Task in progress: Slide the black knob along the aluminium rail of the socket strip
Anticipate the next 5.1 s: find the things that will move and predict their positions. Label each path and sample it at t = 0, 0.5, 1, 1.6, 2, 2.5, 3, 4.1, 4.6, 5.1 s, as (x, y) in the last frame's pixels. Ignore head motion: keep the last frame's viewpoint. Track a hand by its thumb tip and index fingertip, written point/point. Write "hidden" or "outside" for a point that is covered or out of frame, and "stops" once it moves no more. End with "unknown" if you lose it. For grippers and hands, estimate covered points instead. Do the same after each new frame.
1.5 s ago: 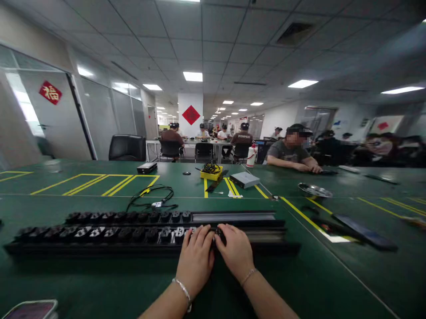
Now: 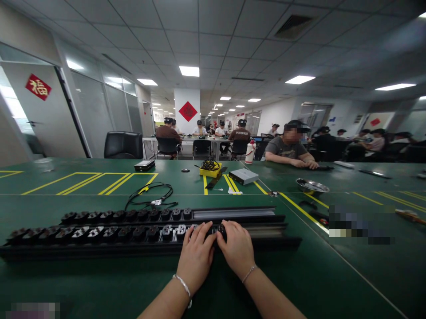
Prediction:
left hand: (209, 244)/(218, 235) (210, 246)/(219, 236) (199, 259)/(213, 240) (201, 255)/(213, 240) (201, 254)/(214, 239) (199, 254)/(213, 240) stops

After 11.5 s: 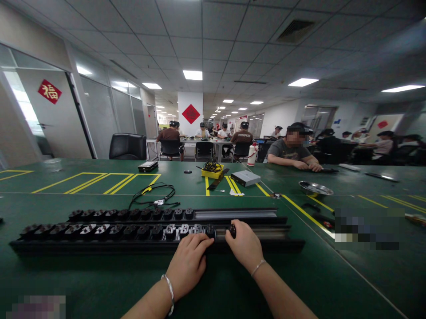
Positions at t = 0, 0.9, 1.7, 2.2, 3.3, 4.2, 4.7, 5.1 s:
right hand: (230, 231)/(230, 226) (232, 230)/(235, 229) (232, 230)/(234, 227) (233, 230)/(234, 223) (233, 231)/(236, 232) stops

